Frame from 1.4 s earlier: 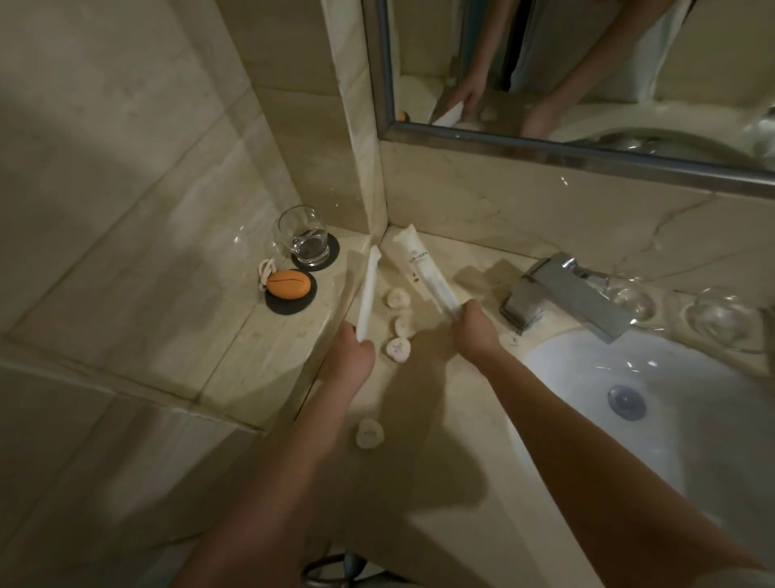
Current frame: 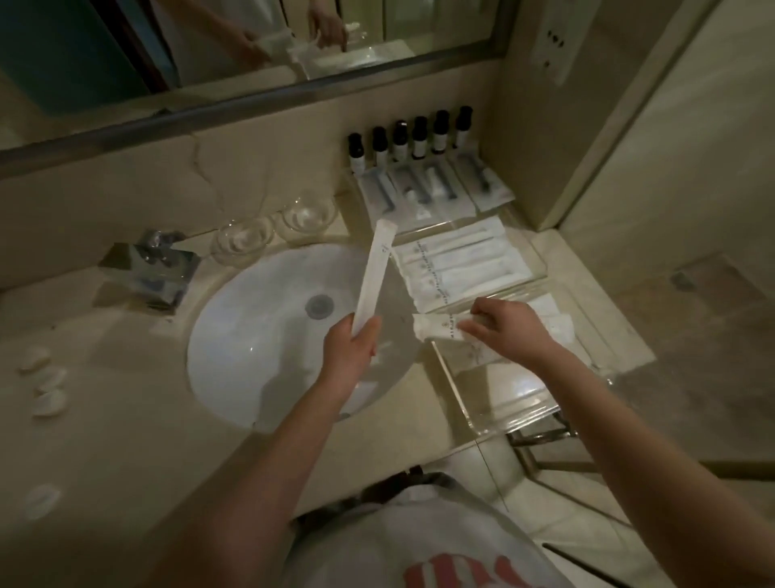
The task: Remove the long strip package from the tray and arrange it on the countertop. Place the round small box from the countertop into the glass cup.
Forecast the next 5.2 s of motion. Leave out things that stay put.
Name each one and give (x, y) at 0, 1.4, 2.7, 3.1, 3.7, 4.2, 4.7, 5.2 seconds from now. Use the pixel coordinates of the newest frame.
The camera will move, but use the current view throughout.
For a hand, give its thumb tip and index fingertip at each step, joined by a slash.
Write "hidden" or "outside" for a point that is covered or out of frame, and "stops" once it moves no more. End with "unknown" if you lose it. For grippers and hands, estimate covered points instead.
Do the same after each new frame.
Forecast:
long white strip package: (373, 276) (459, 291) (522, 357) (541, 384) (533, 385) stops
long white strip package: (472, 326) (522, 362) stops
left hand: (374, 317)/(373, 338) (423, 324)/(424, 325) (479, 355)/(491, 375) (471, 363)/(459, 345) (472, 378)/(473, 340) (470, 376)/(487, 351) (463, 363)/(465, 328) (276, 365)/(260, 335)
right hand: (459, 324)/(477, 326) (503, 328)/(513, 308) (505, 330)/(512, 342) (518, 370)/(526, 380) (532, 386)/(536, 374) (521, 393)/(522, 386) (515, 362)/(513, 341) (340, 344)/(331, 313)

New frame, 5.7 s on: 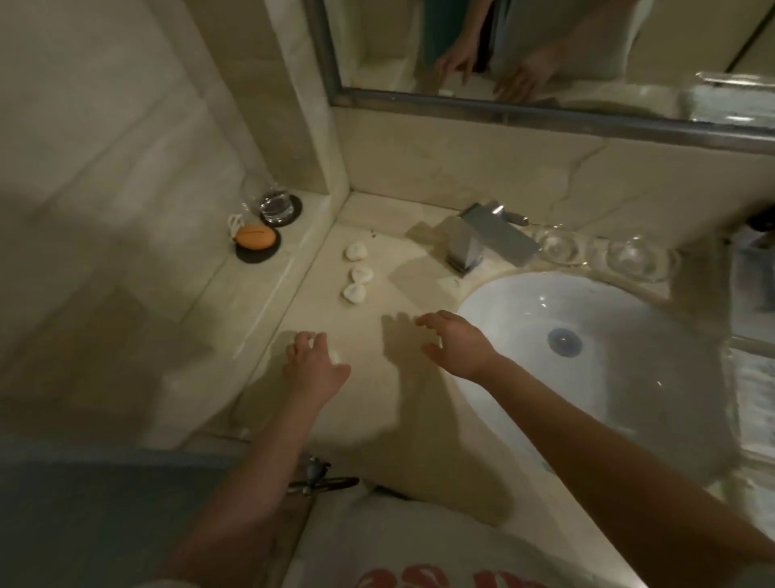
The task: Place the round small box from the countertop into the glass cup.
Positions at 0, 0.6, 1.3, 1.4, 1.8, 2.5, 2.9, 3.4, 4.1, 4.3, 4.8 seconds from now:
small round white box: (328, 353) (322, 340) (327, 329) (337, 322) (447, 295) (617, 242) (609, 242) (626, 253) stops
small round white box: (354, 292) (363, 298) (374, 306) (391, 301) (518, 295) (606, 272) (645, 262) (643, 262) (645, 258) (665, 251) (662, 253)
left hand: (349, 363)/(324, 335) (320, 351)/(320, 328) (334, 336)/(322, 322) (347, 329)/(333, 313) (457, 307)/(442, 283) (631, 252)/(618, 226) (622, 253)/(610, 233) (632, 259)/(632, 240) (634, 260)/(632, 236) (635, 249)/(629, 225) (606, 226)/(589, 202)
right hand: (425, 346)/(417, 320) (358, 288)/(333, 275) (367, 311)/(367, 293) (382, 313)/(382, 291) (510, 308)/(518, 281) (664, 260)/(673, 246) (649, 264)/(662, 241) (649, 263)/(654, 246) (658, 260)/(662, 242) (667, 250)/(672, 231) (662, 233)/(667, 210)

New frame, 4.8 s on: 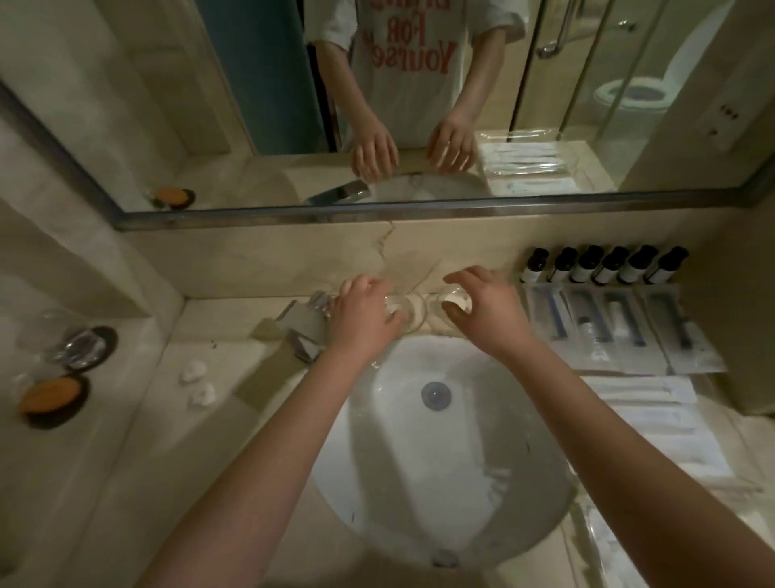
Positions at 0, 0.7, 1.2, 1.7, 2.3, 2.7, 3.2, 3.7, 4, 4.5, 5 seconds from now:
small round white box: (201, 394) (201, 394) (187, 391) (136, 396) (198, 345) (311, 302) (351, 286) (355, 284) (373, 290) (382, 304) (391, 317)
small round white box: (194, 371) (194, 371) (194, 371) (186, 376) (234, 314) (377, 295) (393, 303) (405, 309) stops
left hand: (400, 308)/(385, 285) (209, 399)/(182, 387) (177, 389)/(171, 379) (135, 397)/(118, 383) (201, 354)/(187, 336) (316, 314)/(305, 284) (360, 295)/(352, 266) (363, 292)/(356, 264) (378, 292)/(375, 270) (396, 313)/(391, 299) (387, 320)/(389, 303)
right hand: (444, 306)/(445, 281) (228, 376)/(230, 363) (194, 364)/(192, 343) (177, 377)/(182, 368) (231, 330)/(224, 305) (372, 314)/(366, 284) (408, 317)/(406, 298) (402, 316)/(392, 291) (405, 315)/(402, 301) (403, 311)/(413, 288) (406, 315)/(404, 297)

